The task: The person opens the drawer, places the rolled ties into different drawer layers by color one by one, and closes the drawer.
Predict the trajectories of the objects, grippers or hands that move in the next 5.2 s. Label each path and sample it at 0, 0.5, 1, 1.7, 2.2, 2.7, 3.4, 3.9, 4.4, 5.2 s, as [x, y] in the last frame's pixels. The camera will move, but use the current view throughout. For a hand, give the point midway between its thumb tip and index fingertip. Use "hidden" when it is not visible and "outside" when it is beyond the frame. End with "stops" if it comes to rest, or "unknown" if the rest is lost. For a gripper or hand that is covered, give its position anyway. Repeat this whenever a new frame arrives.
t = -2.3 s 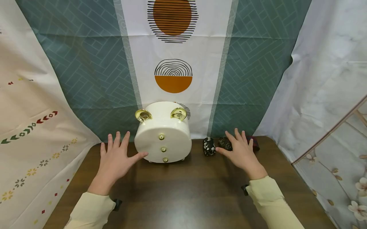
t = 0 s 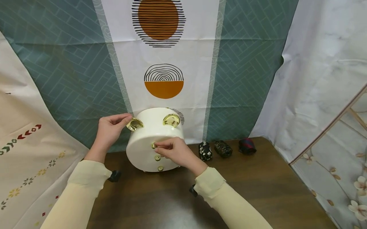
cream arched drawer with gold knob: [153, 143] [153, 143] [153, 143] [153, 144] [153, 145] [152, 146] [151, 148] [151, 150] [151, 152] [151, 156]
right hand: [152, 148] [151, 145] [149, 146] [150, 146] [150, 148] [148, 149] [147, 151] [147, 154] [146, 154] [148, 159]

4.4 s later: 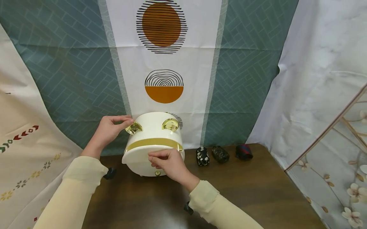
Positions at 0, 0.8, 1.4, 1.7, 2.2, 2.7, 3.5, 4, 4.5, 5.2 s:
cream arched drawer with gold knob: [150, 155] [151, 159] [151, 163] [152, 166] stops
right hand: [146, 158] [147, 162] [148, 167] [149, 170] [150, 174] [187, 132] [196, 147] [200, 155] [200, 157] [204, 154]

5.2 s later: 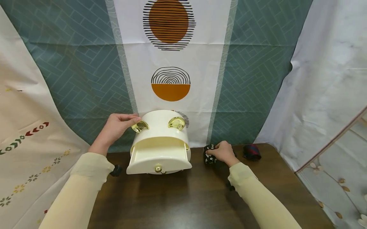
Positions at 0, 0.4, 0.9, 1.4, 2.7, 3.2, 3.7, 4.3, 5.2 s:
rolled black tie with white flowers: [210, 155] [206, 132] [198, 116] [180, 123] [160, 144] [158, 146] [157, 147] [157, 148] [161, 148]
right hand: [210, 153] [207, 128] [201, 112] [181, 118] [159, 140] [159, 142] [156, 144] [160, 150] [162, 150]

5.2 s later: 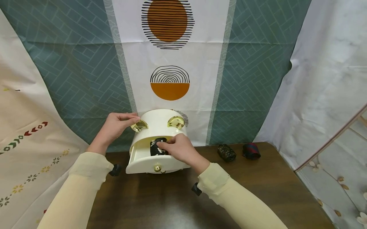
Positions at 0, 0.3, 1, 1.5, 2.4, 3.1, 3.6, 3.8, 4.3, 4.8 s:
cream arched drawer with gold knob: [157, 164] [157, 164] [157, 164] [157, 164] [156, 159] [155, 158] [155, 156] [155, 155] [156, 152] [156, 149]
right hand: [161, 149] [166, 149] [162, 151] [157, 166] [152, 164] [153, 163] [152, 160] [153, 158] [152, 155] [153, 152]

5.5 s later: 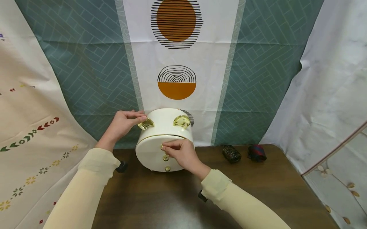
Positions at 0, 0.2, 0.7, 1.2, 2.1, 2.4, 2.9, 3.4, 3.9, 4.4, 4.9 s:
right hand: [160, 148] [161, 147] [161, 146] [162, 145] [165, 158] [165, 158] [163, 160] [162, 159] [162, 158] [162, 160] [162, 164]

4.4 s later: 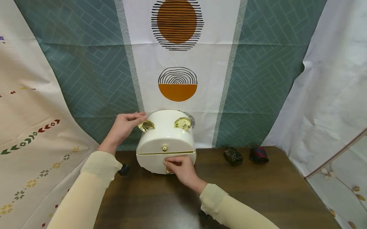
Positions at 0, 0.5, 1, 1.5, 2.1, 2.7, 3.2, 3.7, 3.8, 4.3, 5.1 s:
cream rectangular drawer with gold knob: [166, 162] [166, 165] [166, 166] [166, 167] [166, 169] [166, 171] stops
right hand: [163, 162] [163, 166] [163, 168] [163, 171] [164, 175] [164, 178] [163, 180] [168, 174] [172, 166] [208, 130] [230, 148]

